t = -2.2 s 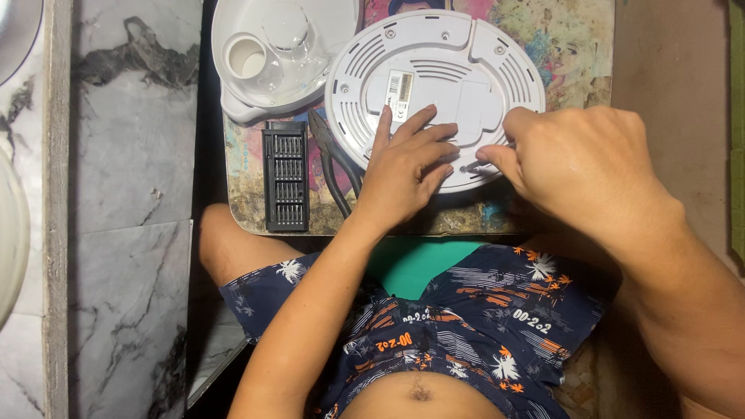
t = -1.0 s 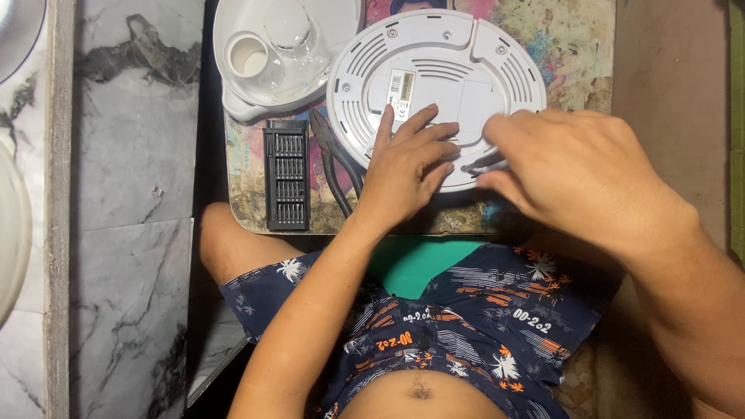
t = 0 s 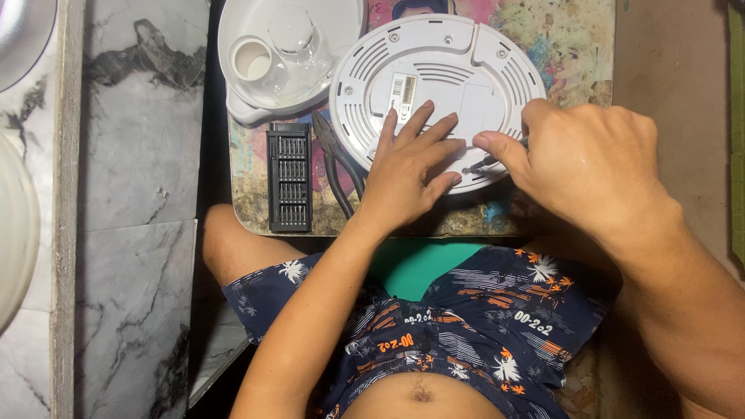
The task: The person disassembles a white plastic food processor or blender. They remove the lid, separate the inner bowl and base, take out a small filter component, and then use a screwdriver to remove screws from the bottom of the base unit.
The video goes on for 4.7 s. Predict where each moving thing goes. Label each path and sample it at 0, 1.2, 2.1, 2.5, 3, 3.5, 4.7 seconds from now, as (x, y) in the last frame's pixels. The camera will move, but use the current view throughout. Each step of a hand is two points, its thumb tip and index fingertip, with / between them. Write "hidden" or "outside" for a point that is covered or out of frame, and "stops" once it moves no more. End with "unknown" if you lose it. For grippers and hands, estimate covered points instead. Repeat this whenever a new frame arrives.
gray precision screwdriver: (489, 162) (483, 166) (498, 152) (495, 163) (488, 167) (503, 151) (482, 166)
left hand: (455, 180)/(461, 147) (454, 155)/(462, 125) (454, 158)/(461, 139) (457, 157)/(463, 138) (455, 161)/(462, 142) (452, 163)/(460, 144) (453, 171)/(463, 152)
right hand: (486, 144)/(540, 133) (482, 170)/(504, 150) (478, 167)/(517, 141) (486, 161)/(517, 150) (486, 161)/(517, 148) (476, 160)/(518, 132) (480, 172)/(498, 154)

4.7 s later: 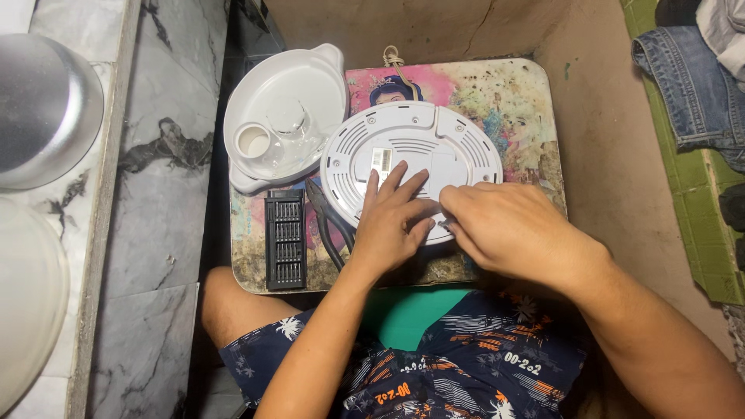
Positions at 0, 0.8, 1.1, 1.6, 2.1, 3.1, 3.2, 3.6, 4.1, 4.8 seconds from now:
gray precision screwdriver: (449, 221) (455, 222) (450, 217) (450, 219) (448, 215) (457, 212) (466, 209) (466, 205) (474, 207) (488, 198)
right hand: (448, 226)/(460, 211) (444, 239)/(462, 205) (444, 206)/(485, 200) (453, 222)/(462, 208) (447, 214)/(478, 201) (448, 224)/(465, 197) (444, 215)/(478, 191) (454, 212)/(480, 199) (466, 214)/(482, 197) (483, 199)/(503, 186)

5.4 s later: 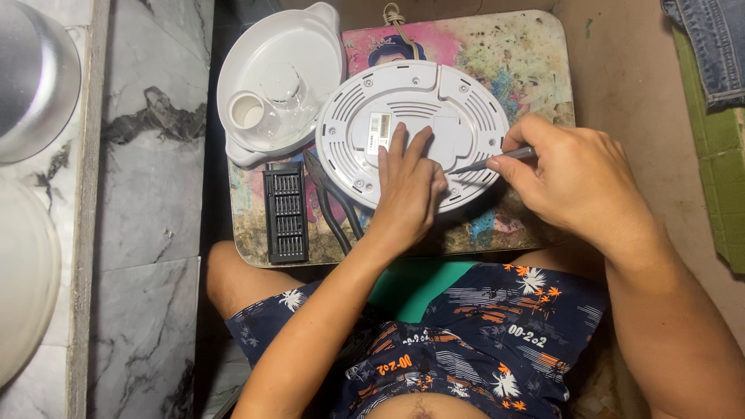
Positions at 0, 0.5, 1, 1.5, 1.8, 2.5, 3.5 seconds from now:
gray precision screwdriver: (495, 162) (477, 158) (417, 145) (417, 161) (411, 164) (444, 144) (354, 85)
small metal screw: hidden (419, 178) (403, 171) (386, 162) (382, 171) (355, 163) (305, 72)
left hand: (441, 184)/(435, 179) (411, 172)/(411, 177) (376, 157)/(385, 160) (388, 172)/(386, 160) (379, 176)/(379, 168) (356, 173)/(356, 170) (308, 81)/(303, 75)
right hand: (492, 162)/(511, 147) (482, 143)/(496, 139) (390, 148)/(398, 155) (393, 165)/(397, 165) (389, 173)/(394, 172) (475, 116)/(442, 129) (364, 102)/(359, 71)

